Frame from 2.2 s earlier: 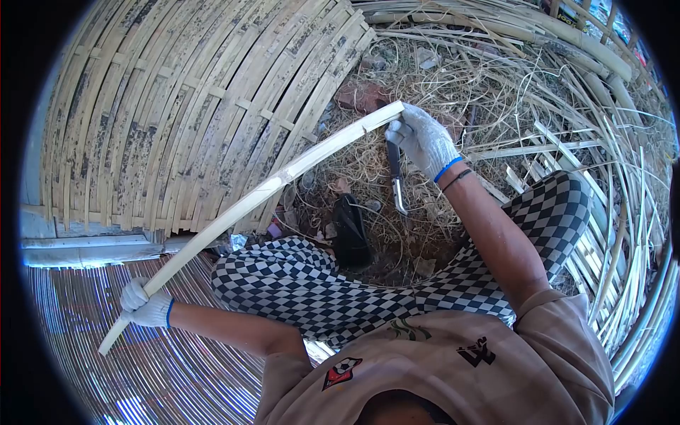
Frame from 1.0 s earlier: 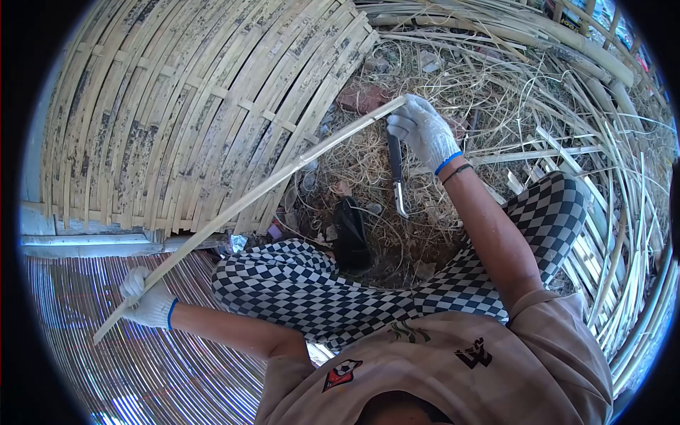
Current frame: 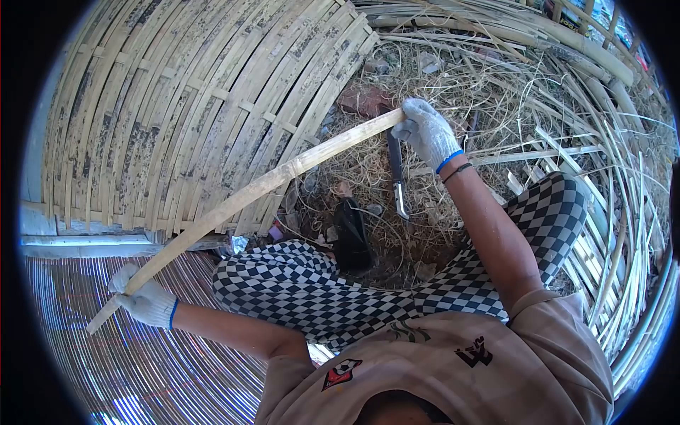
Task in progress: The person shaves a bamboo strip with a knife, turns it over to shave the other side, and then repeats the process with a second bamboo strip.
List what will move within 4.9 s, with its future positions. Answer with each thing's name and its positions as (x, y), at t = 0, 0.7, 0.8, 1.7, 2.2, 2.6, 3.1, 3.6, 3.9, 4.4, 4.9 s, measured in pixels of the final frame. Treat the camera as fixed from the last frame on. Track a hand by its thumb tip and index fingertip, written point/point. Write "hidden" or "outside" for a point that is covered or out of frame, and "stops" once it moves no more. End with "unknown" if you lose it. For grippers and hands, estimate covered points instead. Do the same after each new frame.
long pale bamboo strip: (257, 189) (222, 184) (203, 176) (225, 54) outside outside stops
long pale bamboo strip: hidden hidden hidden hidden hidden hidden hidden (625, 207) (653, 187) hidden hidden
left hand: (113, 298)/(114, 293) (90, 235)/(97, 222) (80, 219)/(89, 198) (77, 76)/(100, 54) (238, 160)/(245, 146) (224, 180)/(230, 175) (230, 175)/(235, 173) (232, 175)/(235, 169) (232, 175)/(236, 167) (231, 177)/(236, 172) (218, 172)/(219, 155)
right hand: (408, 104)/(405, 104) (363, 166)/(368, 139) (351, 183)/(360, 158) (373, 158)/(385, 160) outside (565, 147)/(575, 137) (570, 233)/(581, 232) (619, 220)/(623, 220) (644, 217)/(650, 220) unknown

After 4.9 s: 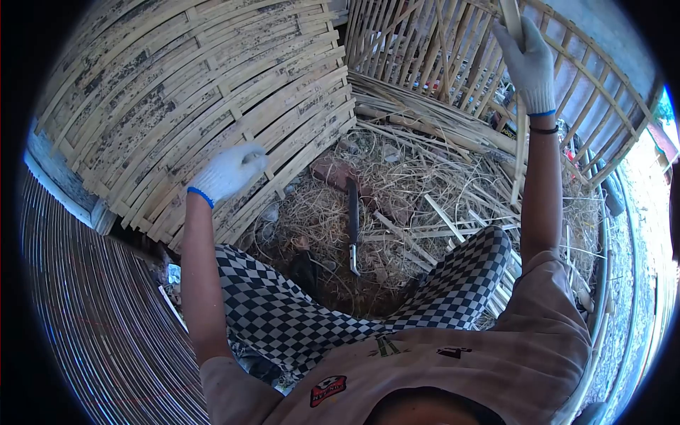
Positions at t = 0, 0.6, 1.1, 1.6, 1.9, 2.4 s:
long pale bamboo strip: (522, 90) (288, 78) (238, 116) (238, 113) (240, 105) (252, 107)
long dark-bladed knife: (353, 223) (353, 223) (352, 229) (359, 228) (365, 218) (367, 203)
left hand: (265, 162)/(259, 153) (322, 3)/(323, 3) (209, 48)/(220, 57) (163, 68)/(202, 70) (146, 76)/(197, 72) (180, 64)/(220, 63)
right hand: (495, 30)/(503, 25) outside (340, 252)/(355, 244) (351, 249)/(364, 245) (355, 234)/(362, 235) (362, 219)/(365, 220)

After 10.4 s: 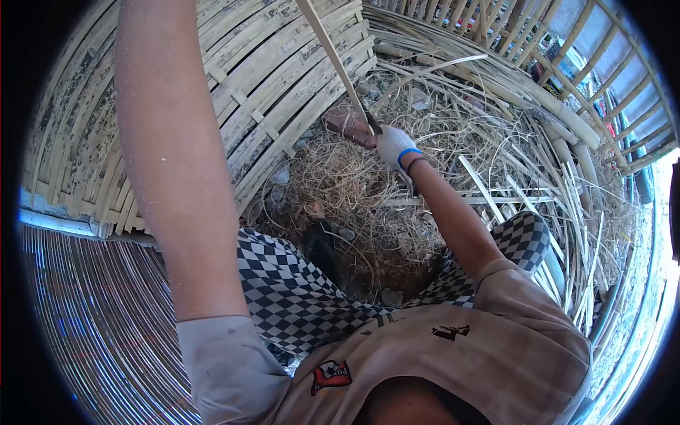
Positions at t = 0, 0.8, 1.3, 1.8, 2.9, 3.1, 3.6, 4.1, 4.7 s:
long pale bamboo strip: hidden hidden (226, 16) (96, 77) (166, 45) (173, 39) (188, 24) (177, 29) (216, 16)
long dark-bladed knife: hidden hidden (379, 151) (311, 78) (244, 48) (243, 28) (266, 29) (287, 67) (312, 68)

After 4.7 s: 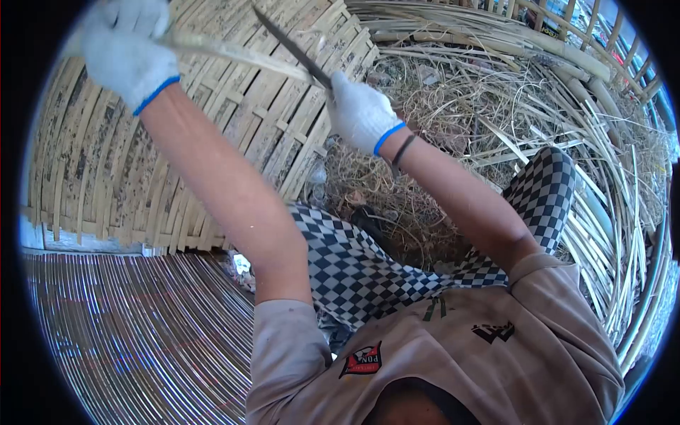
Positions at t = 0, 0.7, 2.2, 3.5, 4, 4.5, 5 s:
long pale bamboo strip: (218, 48) (233, 83) (242, 91) (241, 94) (236, 90) (218, 69) outside
long dark-bladed knife: (310, 67) (324, 83) (311, 101) (368, 105) (383, 113) (412, 145) (420, 126)
left hand: (104, 17)/(109, 36) (86, 75)/(100, 70) (88, 83)/(103, 86) (96, 86)/(105, 105) (91, 81)/(102, 102) unknown
right hand: (329, 101)/(338, 92) (353, 125)/(353, 117) (358, 128)/(356, 118) (375, 122)/(372, 114) (390, 132)/(394, 126) (413, 162)/(415, 164) (422, 147)/(420, 148)

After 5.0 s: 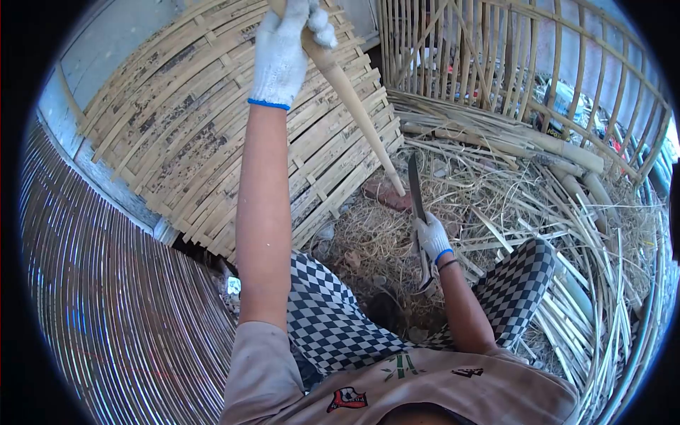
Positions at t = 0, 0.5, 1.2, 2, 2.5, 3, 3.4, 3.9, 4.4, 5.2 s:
long pale bamboo strip: (345, 90) (335, 64) (371, 65) (370, 53) (354, 57) (306, 94) (306, 101) (310, 106) (287, 122) (252, 148)
long dark-bladed knife: (419, 204) (417, 213) (433, 189) (425, 170) (430, 223) (426, 231) (421, 232) (411, 245) (417, 240) (403, 200)
left hand: outside/(310, 4) outside outside outside outside (194, 55)/(232, 66) (189, 62)/(228, 76) (187, 61)/(226, 75) (164, 116)/(213, 118) (159, 174)/(203, 160)
right hand: (417, 220)/(416, 222) (413, 225)/(412, 228) (426, 203)/(424, 212) (421, 183)/(421, 189) (427, 233)/(426, 237) (420, 243)/(421, 250) (414, 245)/(415, 256) (406, 256)/(406, 265) (414, 255)/(415, 260) (405, 227)/(409, 222)

